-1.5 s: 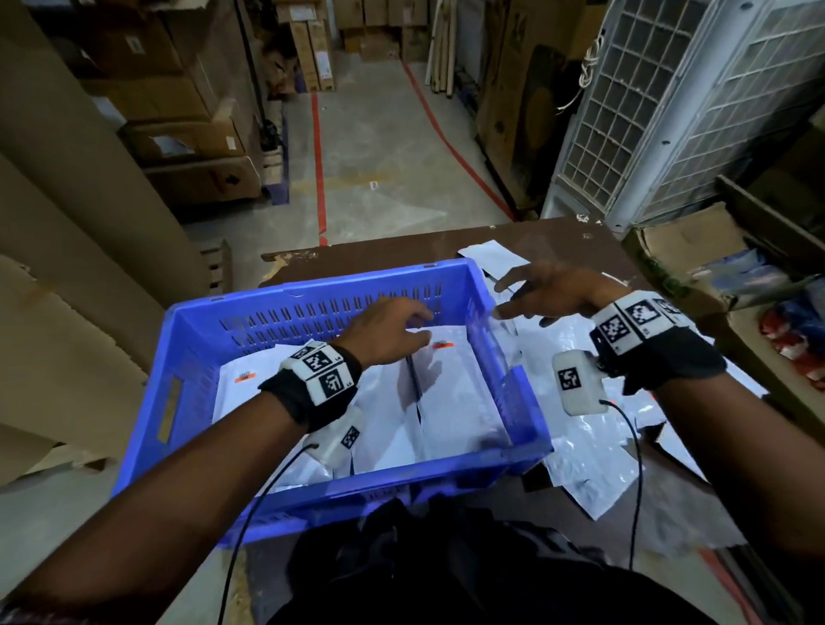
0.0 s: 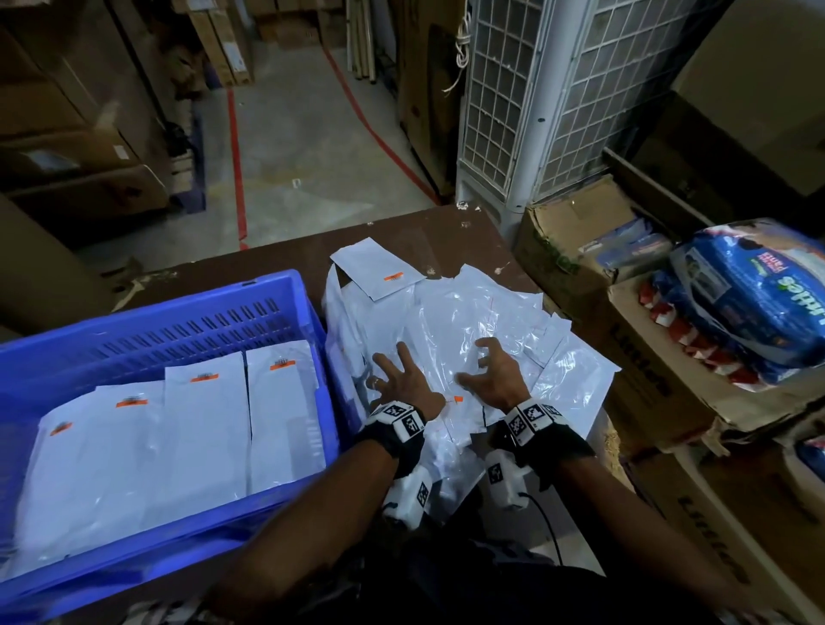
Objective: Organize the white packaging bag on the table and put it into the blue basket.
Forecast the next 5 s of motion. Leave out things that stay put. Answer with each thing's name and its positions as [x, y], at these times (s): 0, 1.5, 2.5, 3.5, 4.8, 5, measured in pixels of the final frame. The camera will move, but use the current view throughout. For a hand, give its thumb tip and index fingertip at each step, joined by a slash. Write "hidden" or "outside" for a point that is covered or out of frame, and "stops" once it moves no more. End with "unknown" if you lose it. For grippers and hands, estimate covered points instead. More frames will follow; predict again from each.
white bag with orange tag: hidden [569, 356] [518, 410] [519, 387] [526, 409] [535, 405]
white bag with orange tag: [445, 361] [445, 361] [420, 439] [482, 399] [501, 368] [506, 367]
left hand: [446, 403]/[398, 344] [425, 377]/[397, 338] [433, 394]/[453, 370] [420, 416]/[475, 359] [460, 400]/[459, 328] [485, 377]/[465, 311]
right hand: [455, 377]/[476, 346] [570, 358]/[608, 356] [521, 437]/[530, 390] [522, 417]/[531, 358] [507, 427]/[544, 377] [513, 407]/[555, 369]

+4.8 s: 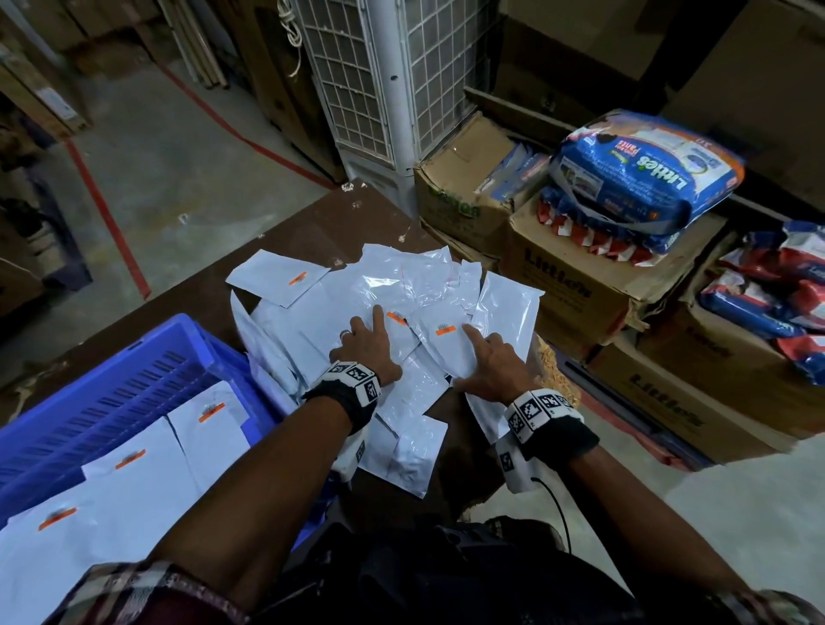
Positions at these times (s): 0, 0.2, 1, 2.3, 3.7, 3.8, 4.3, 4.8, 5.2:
white bag with orange tag: [462, 358] [467, 352] [325, 324] [69, 538] [78, 586] [89, 582] [62, 594] [60, 585] [60, 585]
white bag with orange tag: [384, 338] [387, 332] [205, 339] outside outside outside outside outside outside
left hand: [401, 374]/[376, 308] [414, 345]/[373, 290] [206, 325]/[176, 288] outside outside outside outside [22, 543]/[16, 523] [97, 472]/[103, 450]
right hand: [451, 381]/[469, 323] [448, 362]/[475, 312] [289, 338]/[325, 284] outside/[30, 478] outside/[28, 542] outside/[34, 539] outside/[15, 542] [35, 544]/[59, 480] [171, 419]/[190, 380]

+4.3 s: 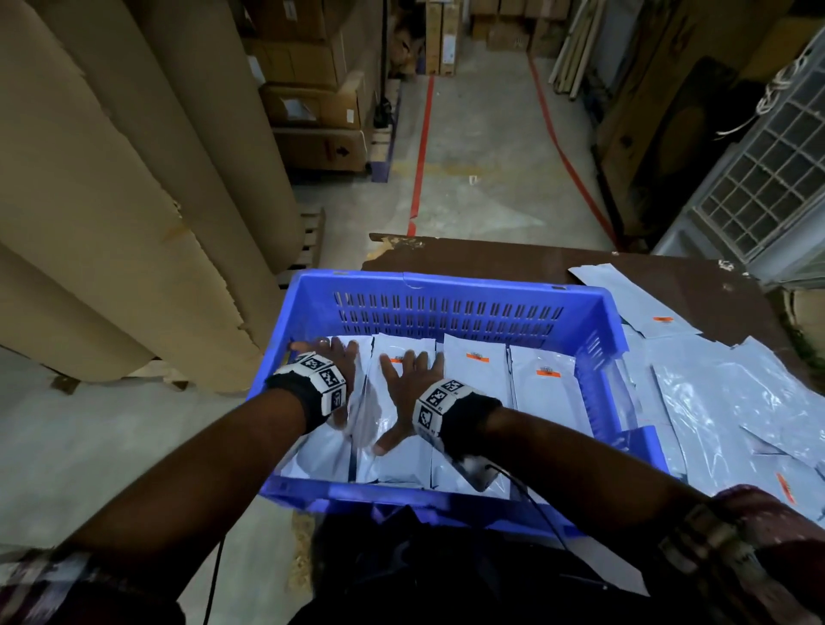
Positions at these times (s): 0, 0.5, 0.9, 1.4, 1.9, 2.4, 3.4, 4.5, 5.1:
white bag with orange tag: [754, 479] [754, 479] [754, 479] [754, 479] [754, 479] [776, 500] [780, 499] [823, 499] [793, 493]
white bag with orange tag: hidden hidden hidden hidden [733, 405] [717, 401] [795, 393] [712, 449] [699, 440]
left hand: [346, 418]/[350, 338] [423, 365]/[412, 344] [532, 370]/[531, 354] [724, 442]/[724, 429] [772, 467]/[760, 437] [708, 479]/[764, 444] outside/[789, 385] [716, 430]/[682, 359] [745, 490]/[691, 398]
right hand: [377, 454]/[388, 351] [457, 381]/[470, 344] [625, 383]/[630, 358] [741, 472]/[745, 459] [793, 518]/[798, 502] [777, 522]/[784, 463] [794, 500]/[820, 454] outside/[823, 413] [749, 486]/[791, 463]

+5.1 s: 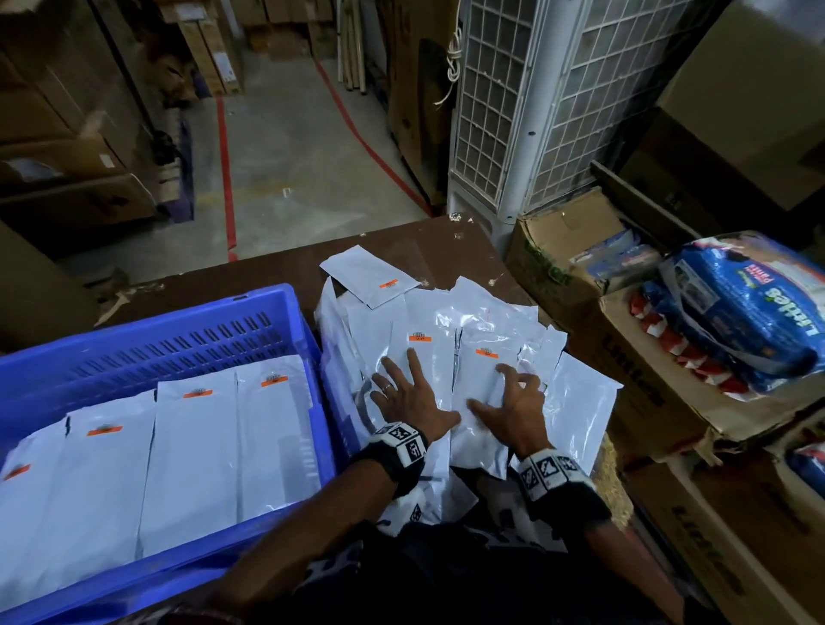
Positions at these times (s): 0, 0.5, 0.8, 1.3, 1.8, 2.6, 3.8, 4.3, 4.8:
white bag with orange tag: [482, 402] [475, 400] [479, 386] [479, 370] [373, 349] [173, 434] [189, 455] [182, 460] [186, 466]
white bag with orange tag: [419, 387] [415, 374] [430, 361] [389, 323] [228, 369] [39, 481] [94, 485] [99, 484] [90, 494]
left hand: [461, 414]/[405, 351] [450, 402]/[403, 343] [468, 367]/[411, 313] [421, 311]/[369, 249] [258, 367]/[202, 297] [62, 452]/[27, 415] [118, 480]/[94, 403] [123, 504]/[127, 396] [98, 542]/[135, 409]
right hand: [466, 408]/[497, 373] [441, 400]/[497, 363] [454, 389]/[499, 360] [463, 377]/[502, 343] [361, 365]/[397, 314] [140, 426]/[180, 386] [179, 428]/[183, 394] [160, 477]/[164, 401] [154, 502]/[157, 395]

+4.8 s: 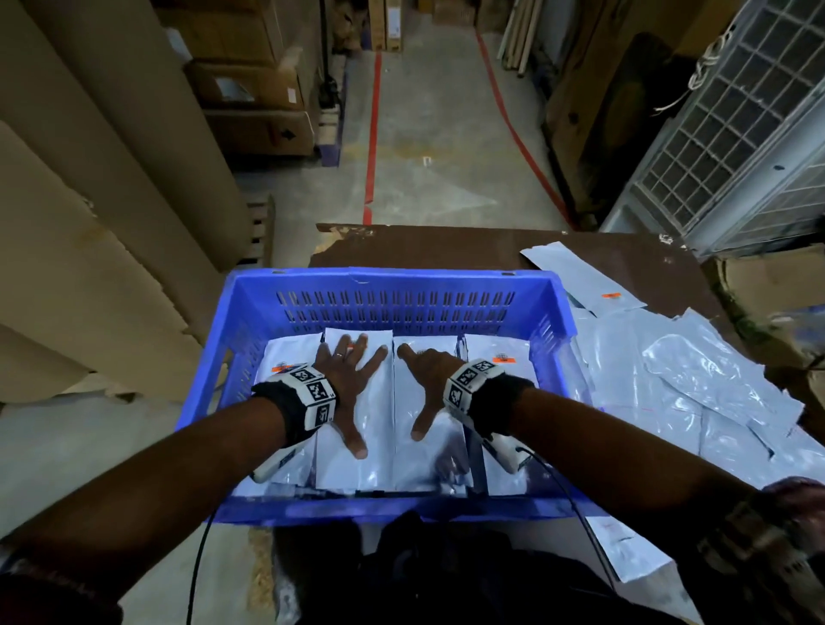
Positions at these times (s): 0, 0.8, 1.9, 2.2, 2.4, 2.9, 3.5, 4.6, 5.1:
white bag with orange tag: [428, 415] [435, 415] [460, 394] stops
white bag with orange tag: [355, 412] [362, 413] [388, 393] stops
white bag with orange tag: [580, 277] [580, 277] [580, 277] [580, 277] [580, 277] [595, 278] [580, 273] [703, 393] [719, 409]
white bag with orange tag: hidden hidden hidden hidden hidden hidden hidden [647, 408] [653, 436]
left hand: [359, 457]/[384, 347] [381, 460]/[384, 358] [632, 381]/[639, 351] [697, 395]/[691, 361] [683, 388]/[665, 353] [651, 376]/[614, 340] [642, 372]/[601, 330] [644, 381]/[594, 333] [687, 395]/[694, 369]
right hand: [411, 440]/[403, 340] [435, 444]/[419, 360] [682, 419]/[680, 391] [694, 420]/[690, 401] [689, 400]/[687, 385] [636, 306]/[639, 295] [628, 291]/[629, 275] [758, 448]/[758, 424] [756, 458]/[766, 439]

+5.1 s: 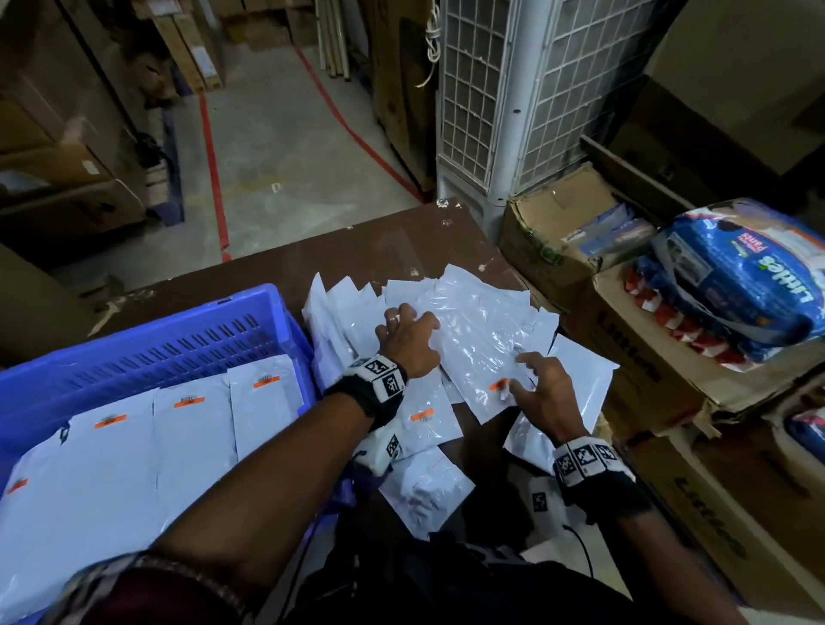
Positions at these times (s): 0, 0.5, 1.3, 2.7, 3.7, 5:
white bag with orange tag: [474, 350] [471, 358] [475, 360] [432, 348] [436, 351] [418, 343]
white bag with orange tag: [415, 399] [417, 421] [461, 442] [467, 412] [484, 399] [493, 410]
left hand: [430, 352]/[435, 325] [460, 363]/[489, 335] [457, 390]/[506, 347] [453, 387]/[433, 319] [448, 388]/[418, 319] [448, 376]/[412, 305]
right hand: [508, 383]/[513, 362] [403, 435]/[429, 390] [514, 431]/[494, 417] [469, 408]/[511, 400] [447, 401]/[504, 366] [451, 452]/[492, 400]

